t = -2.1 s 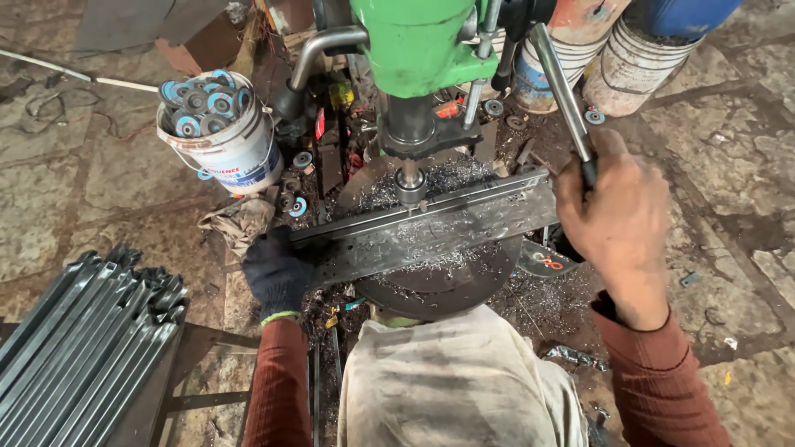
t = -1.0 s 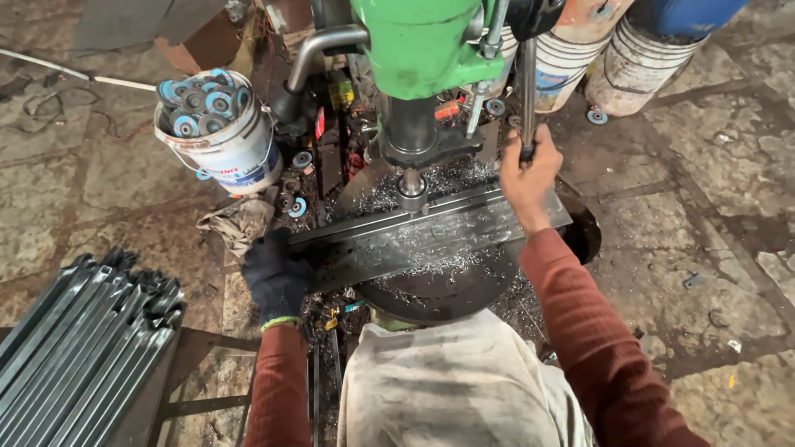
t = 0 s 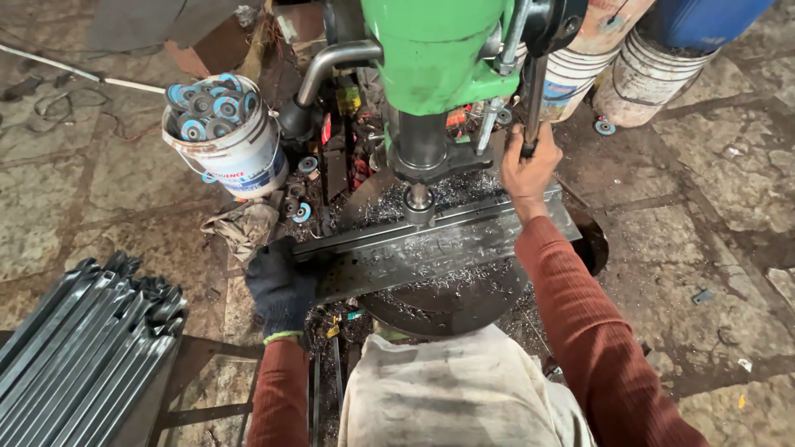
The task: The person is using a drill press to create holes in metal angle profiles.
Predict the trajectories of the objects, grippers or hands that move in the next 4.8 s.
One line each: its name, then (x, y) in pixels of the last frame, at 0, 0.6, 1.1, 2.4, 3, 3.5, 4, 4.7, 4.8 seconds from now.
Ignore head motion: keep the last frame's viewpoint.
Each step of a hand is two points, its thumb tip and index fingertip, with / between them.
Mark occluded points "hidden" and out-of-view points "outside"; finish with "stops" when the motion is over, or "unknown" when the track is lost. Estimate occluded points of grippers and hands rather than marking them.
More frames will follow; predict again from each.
long narrow steel profile bar: (421, 222) (422, 217) (420, 226) (441, 212) stops
chrome drill press feed lever with black grip: (535, 102) (535, 93) (607, 109) (613, 97) (602, 94) (605, 72) (614, 72) (602, 81) (598, 78)
left hand: (326, 255)/(294, 245) (322, 256)/(291, 242) (333, 262)/(283, 235) (368, 240)/(345, 237) (365, 238)/(351, 222) (384, 233)/(368, 214) (389, 230)/(373, 213) (389, 234)/(377, 222) (389, 234)/(378, 223)
right hand: (518, 125)/(522, 132) (519, 121)/(522, 120) (632, 150)/(638, 140) (653, 124)/(648, 123) (645, 137)/(637, 109) (663, 108)/(667, 91) (632, 136)/(668, 125) (616, 145)/(648, 136) (616, 144)/(647, 143)

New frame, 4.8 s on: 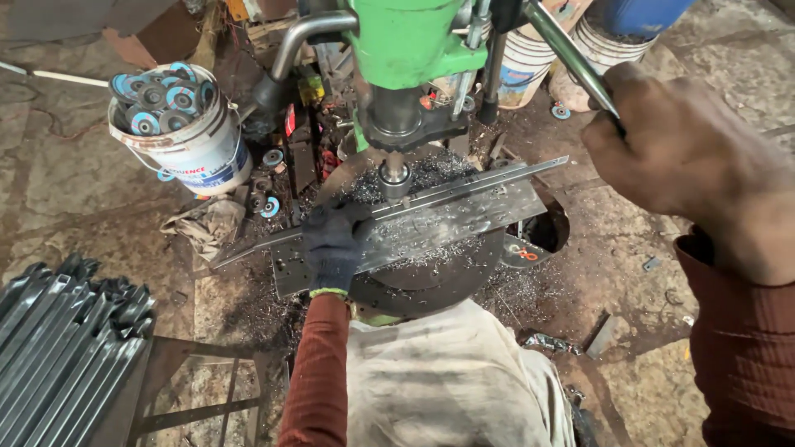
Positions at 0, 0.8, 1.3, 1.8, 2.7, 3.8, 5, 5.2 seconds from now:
long narrow steel profile bar: (430, 197) (431, 201) (433, 200) (433, 223) (446, 222) (462, 210) (457, 217) (462, 216)
chrome drill press feed lever with black grip: (575, 65) (566, 89) (564, 90) (563, 126) (585, 125) (549, 114) (554, 126) (548, 111)
left hand: (376, 224)/(365, 214) (376, 227)/(361, 218) (377, 227)/(364, 218) (388, 242)/(374, 235) (403, 243)/(394, 234) (386, 276)/(382, 265) (405, 248)/(406, 233) (408, 243)/(400, 231)
right hand: (593, 124)/(619, 123) (591, 144)/(594, 142) (586, 157)/(588, 135) (567, 181)/(578, 157) (585, 172)/(592, 189) (531, 137)/(536, 156) (537, 132)/(546, 119) (532, 116)/(549, 93)

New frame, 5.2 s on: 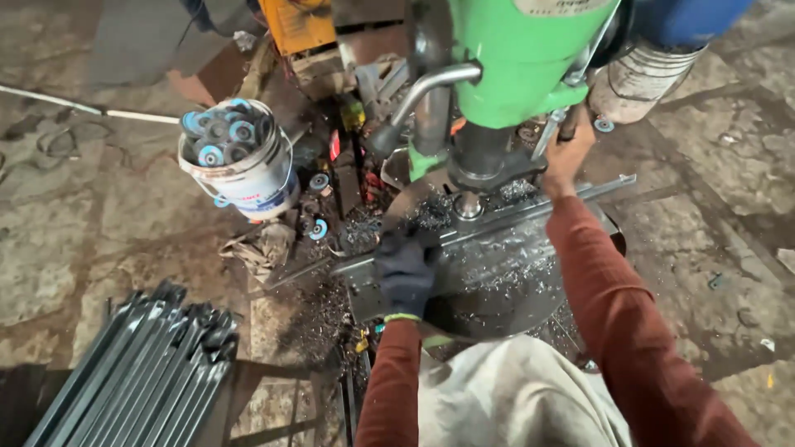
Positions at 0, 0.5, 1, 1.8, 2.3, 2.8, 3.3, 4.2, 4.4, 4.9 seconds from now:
long narrow steel profile bar: (489, 222) (486, 243) (520, 264) (568, 299) (568, 299) (565, 289) (551, 287) (520, 255) stops
chrome drill press feed lever with black grip: (570, 119) (635, 144) (708, 120) (721, 137) (725, 135) (715, 137) (710, 136) (702, 135) stops
left hand: (438, 250)/(429, 238) (437, 257)/(419, 245) (430, 274)/(413, 259) (364, 341)/(359, 333) (399, 338)/(387, 323) (372, 336)/(352, 321) (404, 317)/(396, 303) (402, 281)/(388, 269) (400, 277)/(389, 266) (396, 276)/(388, 268)
right hand: (555, 124)/(571, 102) (626, 194)/(645, 198) (726, 177)/(755, 173) (744, 189)/(767, 175) (736, 191)/(763, 177) (725, 187)/(750, 177) (721, 193)/(747, 180) (712, 198)/(739, 183) stops

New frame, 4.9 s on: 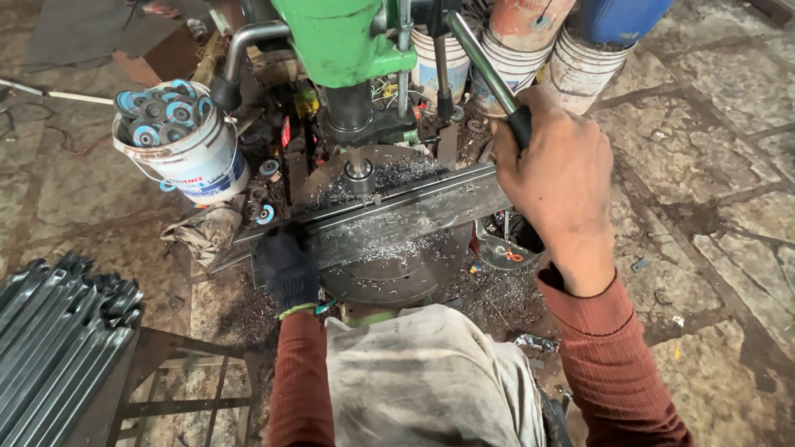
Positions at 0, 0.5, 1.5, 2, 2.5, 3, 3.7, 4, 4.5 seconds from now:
long narrow steel profile bar: (393, 201) (388, 227) (149, 395) outside (169, 370) (229, 372) (237, 260) (229, 259) (230, 254)
chrome drill press feed lever with black grip: (484, 70) (485, 71) (516, 75) (552, 52) (503, 71) (499, 76) (477, 64) (477, 68) (483, 69)
left hand: (306, 234)/(299, 227) (300, 265)/(288, 250) (102, 355)/(127, 331) (149, 349)/(152, 315) (232, 342)/(228, 305) (268, 327)/(252, 315) (276, 241)/(264, 242) (273, 244)/(269, 242) (310, 234)/(301, 221)
right hand: (500, 125)/(520, 110) (504, 125)/(521, 105) (536, 123)/(551, 105) (573, 109)/(574, 104) (527, 123)/(545, 111) (515, 119)/(533, 108) (501, 116)/(516, 105) stops

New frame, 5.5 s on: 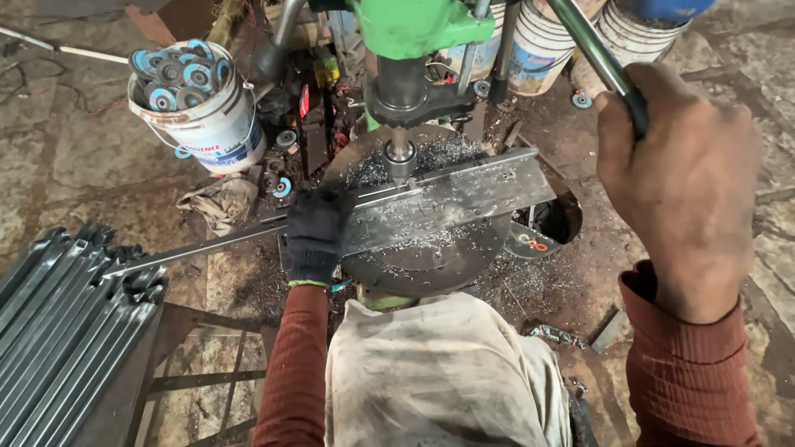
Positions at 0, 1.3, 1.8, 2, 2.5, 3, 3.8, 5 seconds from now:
long narrow steel profile bar: (265, 231) (266, 232) (273, 231) (291, 227) (263, 235) (263, 235) (268, 233) (270, 237)
chrome drill press feed lever with black grip: (594, 55) (576, 62) (589, 63) (604, 57) (586, 63) (574, 72) (576, 76) (567, 86)
left hand: (344, 204)/(349, 193) (350, 212)/(352, 204) (349, 206)/(350, 203) (358, 209)/(360, 204) (348, 205)/(349, 201) (350, 212)/(348, 209) (362, 217)/(350, 189) (379, 211)/(377, 202)
right hand: (615, 99)/(627, 97) (596, 131)/(617, 156) (603, 133)/(620, 136) (567, 130)/(582, 128) (602, 130)/(626, 147) (585, 130)/(598, 146) (584, 145)/(595, 152) (574, 151)/(577, 161)

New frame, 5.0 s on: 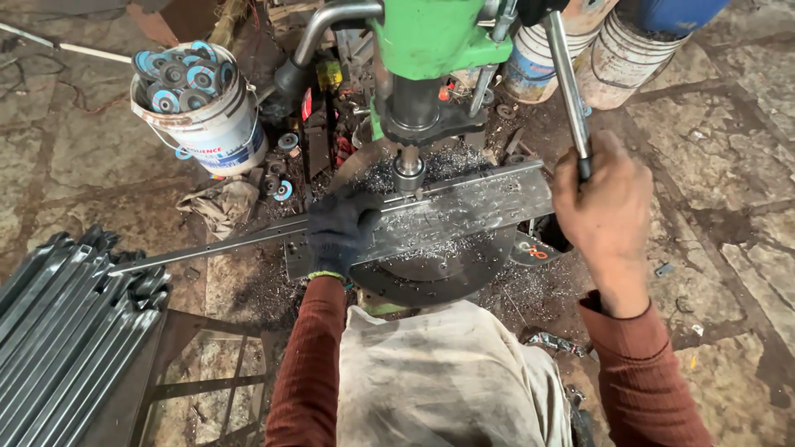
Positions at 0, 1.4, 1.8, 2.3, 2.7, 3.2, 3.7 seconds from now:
long narrow steel profile bar: (271, 235) (275, 230) (279, 232) (272, 233) (268, 240) (274, 246) (261, 299)
chrome drill press feed lever with black grip: (569, 91) (532, 75) (532, 74) (517, 72) (557, 103) (637, 81) (653, 77)
left hand: (379, 211)/(378, 201) (380, 210)/(378, 205) (382, 215)/(378, 207) (377, 217)/(375, 205) (373, 219)/(373, 206) (335, 236)/(325, 213) (274, 302)/(265, 292)
right hand: (574, 155)/(577, 165) (514, 107)/(514, 109) (514, 101)/(514, 99) (503, 93)/(506, 89) (552, 157)/(570, 159) (669, 114)/(671, 102) (697, 126)/(684, 108)

